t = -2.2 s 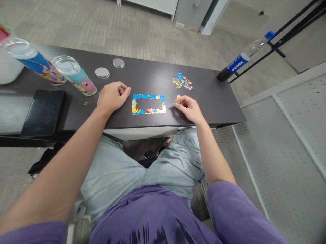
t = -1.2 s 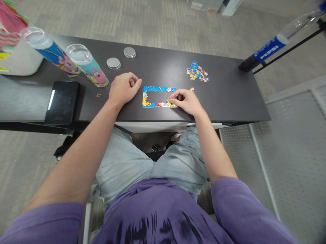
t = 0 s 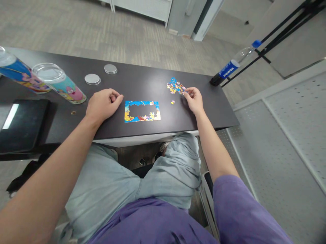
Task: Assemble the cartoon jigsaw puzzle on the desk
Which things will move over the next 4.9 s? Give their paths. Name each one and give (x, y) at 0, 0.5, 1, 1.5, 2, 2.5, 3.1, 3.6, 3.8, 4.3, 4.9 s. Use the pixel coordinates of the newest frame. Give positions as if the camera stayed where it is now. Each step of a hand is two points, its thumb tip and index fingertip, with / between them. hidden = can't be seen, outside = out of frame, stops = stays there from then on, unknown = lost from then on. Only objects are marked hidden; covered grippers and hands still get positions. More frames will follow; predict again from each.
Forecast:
yellow and white puzzle piece: hidden (167, 87) (164, 96) (159, 103) (154, 114) stops
pile of loose puzzle pieces: (176, 87) (176, 87) (176, 87) (176, 87) (176, 87) (176, 87) (176, 87) (176, 87) (176, 87) (174, 88) (173, 96)
right hand: (182, 93)/(185, 92) (167, 90)/(168, 89) (162, 99)/(165, 96) (156, 107)/(159, 103) (153, 117)/(154, 114) (153, 116)/(154, 114) (159, 92)/(161, 92) (175, 90)/(176, 90) (170, 94)/(173, 95) (171, 85)/(169, 78) (171, 91)/(165, 83)

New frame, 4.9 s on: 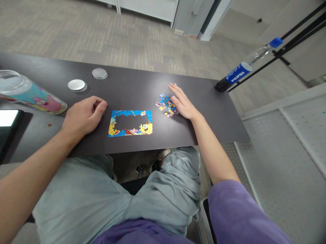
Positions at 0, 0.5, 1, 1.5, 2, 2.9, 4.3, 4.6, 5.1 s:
pink and yellow puzzle piece: (167, 114) (165, 114) (164, 118) (144, 109) (143, 115) (142, 118) (142, 122) stops
right hand: (167, 99)/(163, 89) (165, 117)/(162, 114) (162, 119)/(166, 117) (140, 111)/(144, 105) (141, 122)/(139, 113) (138, 122)/(143, 113) (138, 119)/(144, 114) (155, 89)/(163, 89) (172, 115)/(175, 110)

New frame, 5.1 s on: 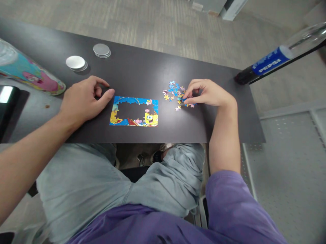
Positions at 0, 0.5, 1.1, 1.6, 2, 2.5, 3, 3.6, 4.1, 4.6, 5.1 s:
pink and white puzzle piece: hidden hidden (165, 92) (165, 92) (165, 92) (166, 93) (164, 93) (149, 102) (146, 106) stops
right hand: (181, 107)/(185, 101) (177, 109)/(181, 106) (185, 109)/(190, 104) (187, 105)/(189, 102) (173, 92)/(175, 88) (164, 94)/(167, 93) (157, 99)/(159, 92) (143, 105)/(153, 100) (142, 108)/(150, 106) (146, 107)/(152, 105) (146, 105)/(149, 102)

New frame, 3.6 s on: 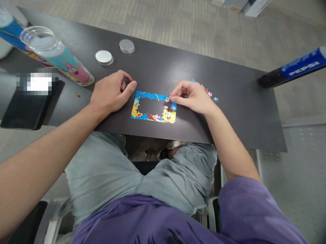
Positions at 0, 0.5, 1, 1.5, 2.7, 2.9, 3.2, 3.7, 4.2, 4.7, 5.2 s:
pink, yellow and blue puzzle piece: hidden hidden hidden hidden hidden (196, 93) (196, 91) (190, 93) (174, 104) (160, 112) (160, 111)
right hand: (165, 102)/(172, 97) (160, 105)/(168, 103) (164, 104)/(170, 102) (164, 102)/(167, 99) (200, 92)/(202, 89) (194, 96)/(197, 92) (192, 95)/(197, 90) (186, 95)/(186, 91) (171, 107)/(174, 100) (158, 114)/(159, 111) (158, 115)/(160, 112)

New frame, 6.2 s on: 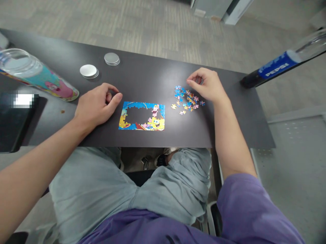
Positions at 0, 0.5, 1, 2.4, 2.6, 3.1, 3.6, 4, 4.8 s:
pink puzzle piece: hidden (187, 92) (187, 94) (151, 101) (146, 109) (144, 118) (144, 121) stops
left hand: (119, 95)/(117, 94) (117, 96)/(115, 94) (117, 96)/(114, 93) (122, 93)/(119, 93) (122, 91)/(120, 92) (122, 90)/(120, 92) (121, 91)/(121, 92) (125, 90)/(121, 91) (122, 91)/(121, 92)
right hand: (182, 82)/(186, 82) (187, 90)/(193, 90) (183, 99)/(188, 95) (148, 105)/(148, 96) (140, 114)/(145, 107) (142, 121)/(146, 116) (143, 123)/(146, 119) (142, 121)/(144, 117) (168, 79)/(175, 81)

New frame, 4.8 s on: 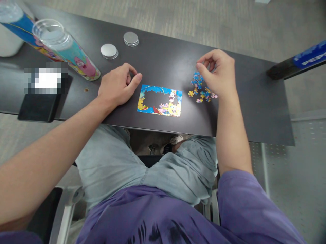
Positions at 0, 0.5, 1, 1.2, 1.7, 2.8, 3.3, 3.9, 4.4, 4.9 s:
left hand: (141, 74)/(137, 76) (141, 75)/(136, 78) (139, 77)/(135, 79) (138, 77)/(135, 78) (135, 79)/(131, 77) stops
right hand: (189, 64)/(196, 67) (201, 70)/(203, 71) (210, 83)/(213, 82) (208, 90)/(216, 86) (205, 93)/(215, 88) (194, 93)/(198, 88) (193, 98)/(195, 92) (190, 92)/(191, 86) (199, 84)/(204, 80) (218, 79)/(220, 77)

